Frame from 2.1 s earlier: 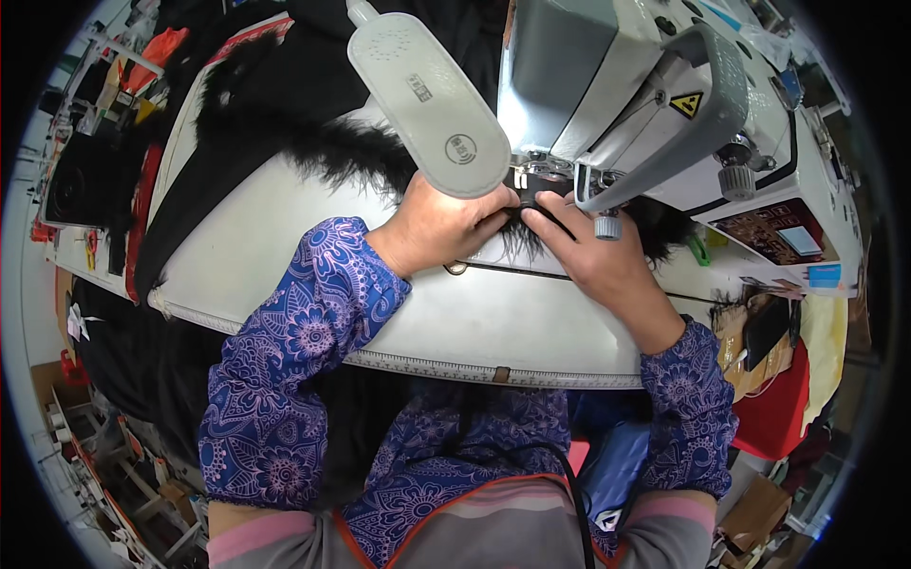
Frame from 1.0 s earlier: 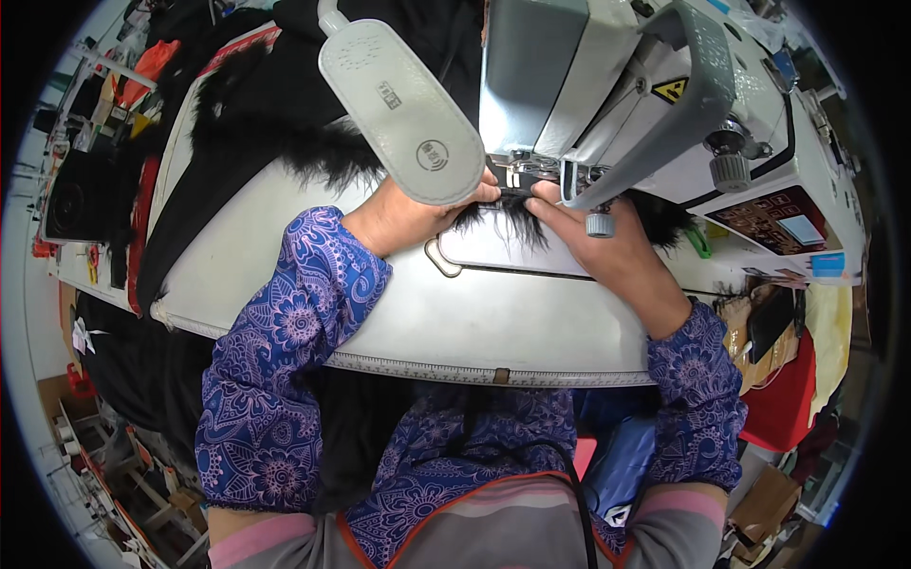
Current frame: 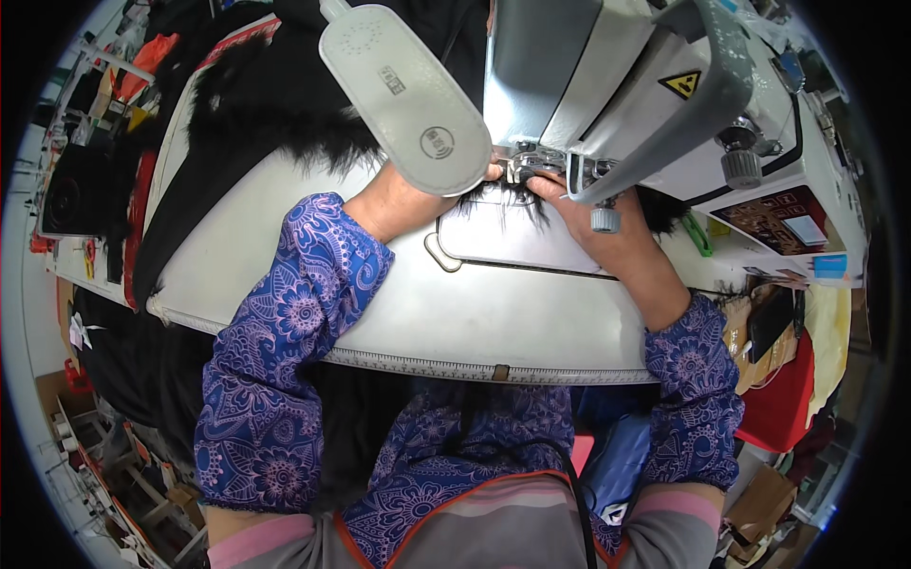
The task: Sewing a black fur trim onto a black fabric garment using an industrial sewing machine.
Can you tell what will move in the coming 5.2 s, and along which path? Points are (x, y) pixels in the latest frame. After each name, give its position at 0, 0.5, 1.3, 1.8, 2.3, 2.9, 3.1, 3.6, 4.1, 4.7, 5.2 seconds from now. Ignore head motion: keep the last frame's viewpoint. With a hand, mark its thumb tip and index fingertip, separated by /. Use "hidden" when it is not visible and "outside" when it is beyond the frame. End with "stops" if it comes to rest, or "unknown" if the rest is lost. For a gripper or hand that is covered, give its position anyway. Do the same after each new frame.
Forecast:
black fur trim strip: (310, 134) (331, 153) (331, 151) (328, 150) (317, 143) (313, 139) (312, 137) (316, 137) (311, 166) (315, 164) (335, 133)
left hand: (477, 178)/(489, 168) (499, 214)/(502, 206) (486, 210)/(493, 197) (485, 209)/(497, 200) (475, 191)/(494, 182) (481, 186)/(501, 179) (480, 180)/(495, 173) (474, 164)/(481, 149) (453, 216)/(463, 199) (457, 200)/(467, 182) (451, 213)/(462, 193)
right hand: (539, 190)/(540, 173) (585, 235)/(571, 218) (537, 215)/(540, 199) (554, 229)/(540, 201) (543, 212)/(547, 193) (542, 199)/(549, 182) (542, 192)/(551, 177) (551, 197)/(555, 182) (552, 240)/(544, 227) (526, 219)/(523, 203) (529, 212)/(525, 196)

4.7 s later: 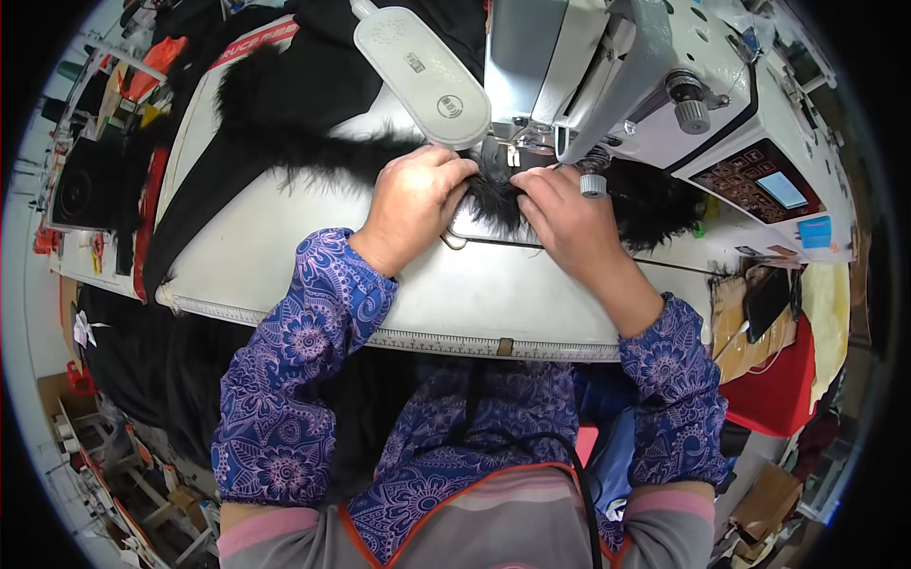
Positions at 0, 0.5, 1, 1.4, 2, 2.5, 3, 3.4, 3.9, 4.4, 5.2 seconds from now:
black fur trim strip: (330, 154) (349, 125) (326, 128) (335, 142) (339, 154) (333, 151) (332, 151) (426, 260) (432, 266) (431, 270) (434, 284)
left hand: (462, 188)/(470, 171) (456, 200)/(466, 180) (451, 205)/(470, 195) (459, 203)/(477, 186) (478, 192)/(487, 168) (476, 187)/(491, 167) (477, 186)/(493, 170) (477, 188)/(494, 175) (481, 200)/(493, 180) (487, 199)/(491, 182) (496, 196)/(507, 176)
right hand: (526, 204)/(522, 189) (528, 199)/(524, 183) (522, 197)/(518, 181) (521, 196)/(521, 180) (518, 197)/(525, 185) (498, 230)/(490, 200) (500, 228)/(512, 210) (521, 218)/(538, 215) (536, 216)/(511, 196) (527, 215)/(517, 198) (515, 197)/(527, 176)

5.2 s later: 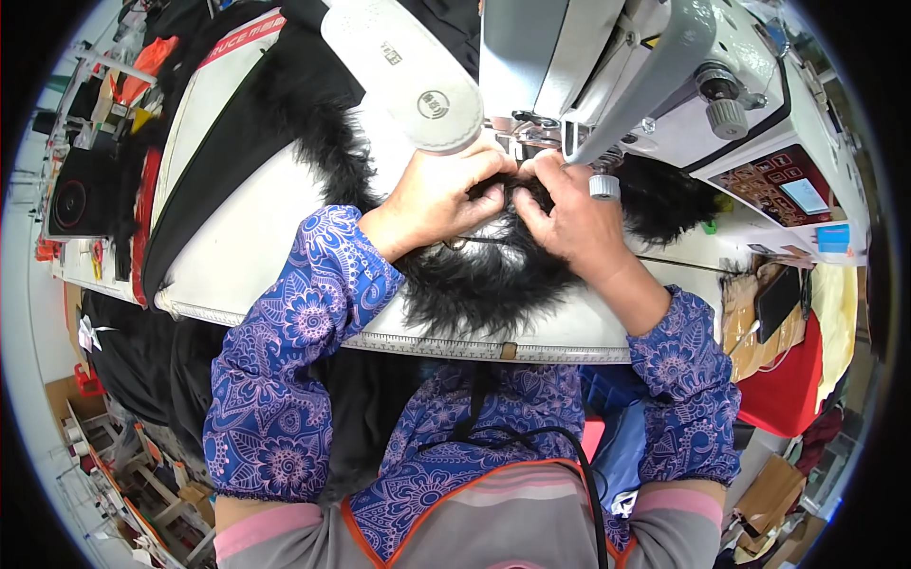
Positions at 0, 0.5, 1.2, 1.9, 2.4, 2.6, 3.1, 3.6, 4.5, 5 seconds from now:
black fabric garment: (299, 74) (299, 72) (299, 67) (297, 65) (298, 68) (298, 69) (291, 71) (281, 84) (265, 96) (272, 89)
black fur trim strip: (434, 284) (437, 285) (436, 280) (433, 280) (434, 281) (430, 279) (425, 267) (429, 262) stops
left hand: (498, 190)/(509, 170) (492, 186)/(511, 164) (489, 202)/(506, 177) (490, 181)/(501, 163) (491, 186)/(491, 169) (481, 194)/(499, 183) (482, 190)/(504, 175) (482, 178)/(512, 167) (489, 173)/(518, 157) (493, 169)/(504, 156)
right hand: (518, 191)/(530, 168) (518, 196)/(527, 165) (528, 207)/(517, 188) (528, 204)/(520, 177) (524, 207)/(516, 186) (524, 204)/(516, 181) (538, 202)/(524, 175) (547, 198)/(532, 173) (538, 207)/(528, 183) (547, 187)/(532, 170)

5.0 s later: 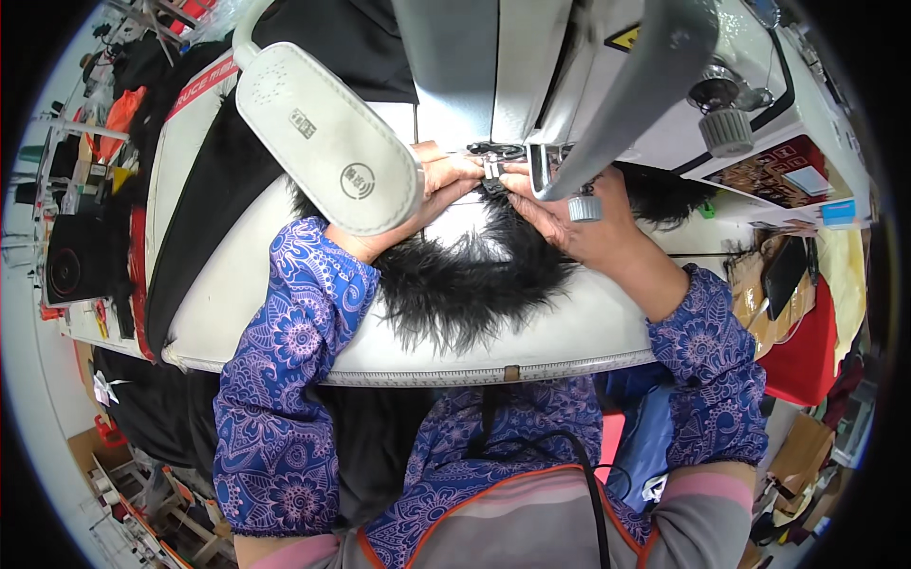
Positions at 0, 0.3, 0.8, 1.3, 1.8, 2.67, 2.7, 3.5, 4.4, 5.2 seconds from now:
black fabric garment: (231, 142) (232, 144) (233, 143) (239, 140) (244, 131) stops
black fur trim strip: (416, 287) (417, 287) (420, 284) (417, 286) (414, 303) (365, 292) (366, 292) (303, 317) (273, 321) (269, 317)
large black-handled scissors: hidden hidden hidden hidden hidden hidden hidden (802, 230) (584, 316) (558, 261)
left hand: (470, 185)/(478, 171) (468, 184)/(476, 168) (470, 180)/(475, 168) (477, 184)/(479, 175) (464, 204)/(473, 187) (501, 295)/(509, 253) (514, 324)/(528, 279) (459, 266)/(427, 228) (390, 229)/(387, 216) (426, 237)/(415, 235)
right hand: (529, 195)/(510, 180) (526, 194)/(510, 175) (518, 191)/(528, 191) (519, 201)/(518, 187) (519, 214)/(513, 196) (519, 206)/(501, 184) (520, 204)/(500, 181) (798, 244)/(802, 240) (603, 406)/(626, 384) (583, 329)/(593, 316)

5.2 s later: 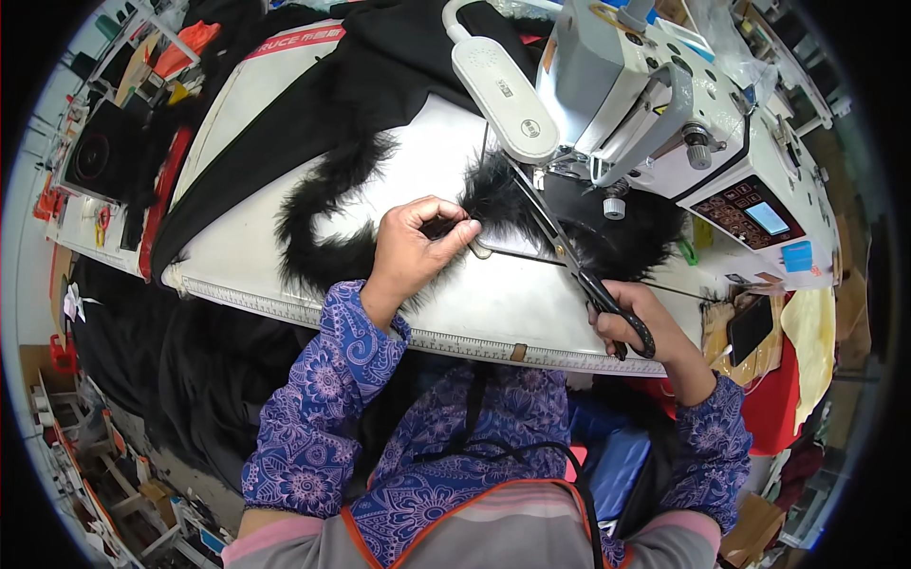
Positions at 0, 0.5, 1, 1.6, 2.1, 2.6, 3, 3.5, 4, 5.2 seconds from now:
black fabric garment: (356, 88) (356, 88) (356, 88) (356, 88) (356, 88) (356, 88) (356, 88) (356, 88) (356, 88) (377, 74)
black fur trim strip: (310, 256) (309, 256) (307, 257) (305, 255) (306, 257) (227, 189) (204, 48) (206, 112) (186, 109) (162, 142)
large black-handled scissors: (575, 267) (575, 265) (575, 265) (572, 268) (570, 283) (772, 397) (781, 362) (791, 343) (777, 322) (781, 321)
left hand: (473, 226)/(463, 223) (483, 239)/(479, 229) (489, 247)/(484, 242) (489, 245)/(473, 249) (477, 253)/(458, 260) (198, 67)/(193, 61) (152, 28)/(153, 15) (204, 144)/(202, 134) (142, 97)/(139, 88) (500, 226)/(510, 213)
right hand: (589, 320)/(592, 321) (596, 328)/(601, 321) (609, 334)/(606, 326) (596, 333)/(606, 323) (583, 357)/(610, 343) (744, 402)/(744, 397) (773, 374)/(774, 378) (776, 346)/(783, 352) (769, 335)/(780, 331) (565, 251)/(558, 225)

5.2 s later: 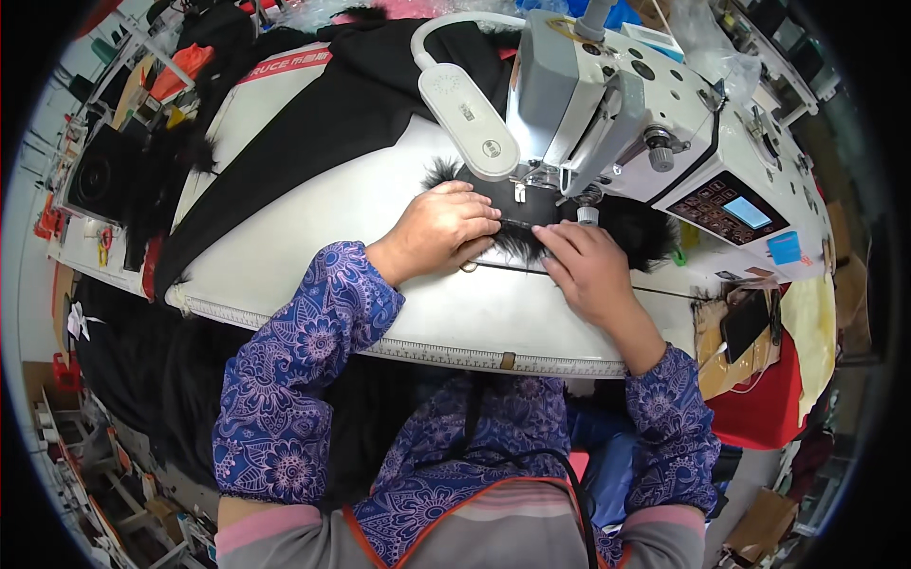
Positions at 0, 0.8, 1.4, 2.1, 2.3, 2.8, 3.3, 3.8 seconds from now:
black fabric garment: (363, 97) (365, 94) (318, 168) (336, 181) (352, 170) (336, 150) (368, 136) (397, 155)
left hand: (486, 239)/(495, 226) (380, 105)/(360, 84) (242, 201)/(232, 170) (286, 118)/(264, 96) (313, 22)/outside (436, 175)/(439, 144) (497, 175)/(499, 162) (248, 200)/(249, 191)
right hand: (551, 260)/(543, 235) (603, 234)/(605, 218) (438, 264)/(415, 228) (390, 310)/(389, 274) (402, 306)/(389, 274) (463, 282)/(462, 254) (496, 300)/(500, 259) (535, 286)/(535, 248)

